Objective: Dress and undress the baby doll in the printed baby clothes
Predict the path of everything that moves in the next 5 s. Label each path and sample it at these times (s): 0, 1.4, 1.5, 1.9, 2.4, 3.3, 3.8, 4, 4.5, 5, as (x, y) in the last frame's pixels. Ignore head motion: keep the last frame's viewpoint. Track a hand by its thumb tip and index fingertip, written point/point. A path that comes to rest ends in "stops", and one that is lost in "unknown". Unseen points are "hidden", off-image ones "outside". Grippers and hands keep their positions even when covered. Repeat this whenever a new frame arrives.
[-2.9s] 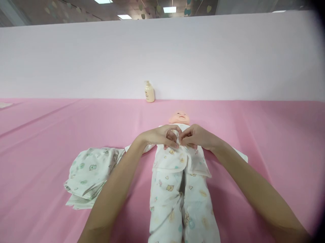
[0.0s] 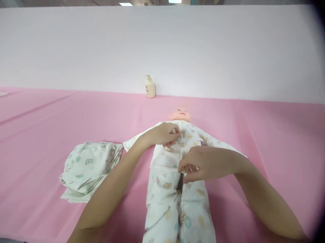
left hand: (182, 136)/(179, 139) (180, 121)/(180, 122) (180, 121)/(179, 122) (180, 121)/(177, 121) (181, 125)/(178, 124) (181, 138)/(181, 135) (180, 139)/(181, 135) (177, 140)/(181, 134) (178, 142)/(182, 136) (178, 148)/(184, 138)

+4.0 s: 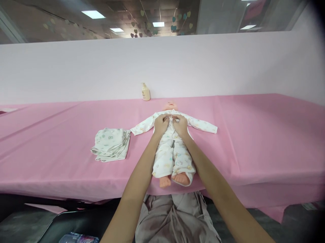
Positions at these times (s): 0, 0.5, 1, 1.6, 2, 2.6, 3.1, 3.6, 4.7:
left hand: (167, 118)/(170, 115) (168, 119)/(171, 116) (169, 123)/(172, 116) (169, 122)/(171, 115) (169, 121)/(170, 116) (170, 122)/(172, 118) (170, 121)/(170, 116) (169, 121)/(170, 118) (174, 123)/(172, 119)
right hand: (175, 120)/(171, 117) (175, 121)/(171, 121) stops

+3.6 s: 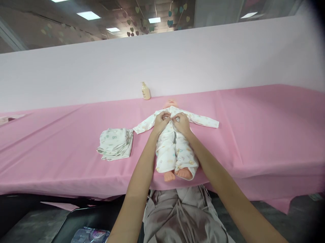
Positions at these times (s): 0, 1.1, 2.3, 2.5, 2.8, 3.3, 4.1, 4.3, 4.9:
printed white baby pants: (176, 149) (176, 149) (176, 149) (176, 149) (176, 146) (175, 152) (175, 159) (176, 159) (178, 157)
right hand: (173, 118)/(173, 120) (174, 117)/(173, 119) (218, 116)/(213, 112) (201, 110)/(204, 103) (174, 119)/(175, 111) (178, 131)/(179, 130) (185, 141)/(186, 141) (186, 142)/(187, 143) (182, 149)/(188, 147)

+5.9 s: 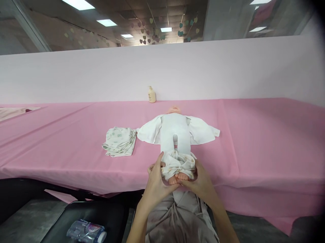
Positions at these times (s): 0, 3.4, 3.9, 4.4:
printed white baby pants: (178, 165) (196, 216) (202, 232) (199, 229)
left hand: (178, 181)/(162, 154) (184, 221)/(189, 215) outside/(176, 235) (188, 228)/(184, 234)

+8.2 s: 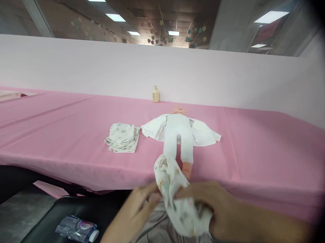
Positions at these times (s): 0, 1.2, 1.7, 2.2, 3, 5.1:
printed white baby shirt: (180, 130) (180, 130) (180, 130) (180, 130) (176, 130) (168, 133)
printed white baby pants: (180, 197) hidden (137, 117) (135, 116) stops
left hand: (159, 202)/(172, 186) (136, 129)/(132, 129) (136, 129)/(133, 129) (136, 129)/(133, 128) (166, 118)/(165, 111) (155, 122)/(152, 117)

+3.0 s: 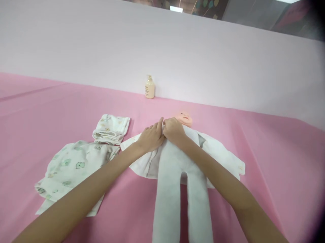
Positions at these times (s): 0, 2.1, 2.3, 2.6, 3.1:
baby doll: (182, 157) (187, 153) (185, 154) (187, 154) (188, 155)
printed white baby shirt: (178, 152) (165, 155) (164, 155) (167, 156) (168, 157)
left hand: (164, 133)/(163, 120) (145, 138)/(142, 126) (161, 137)/(156, 131) (177, 122)/(173, 121) (178, 126)/(173, 124)
right hand: (167, 125)/(164, 128) (175, 121)/(168, 113) (167, 126)/(164, 121) (183, 128)/(181, 121) (202, 142)/(199, 136)

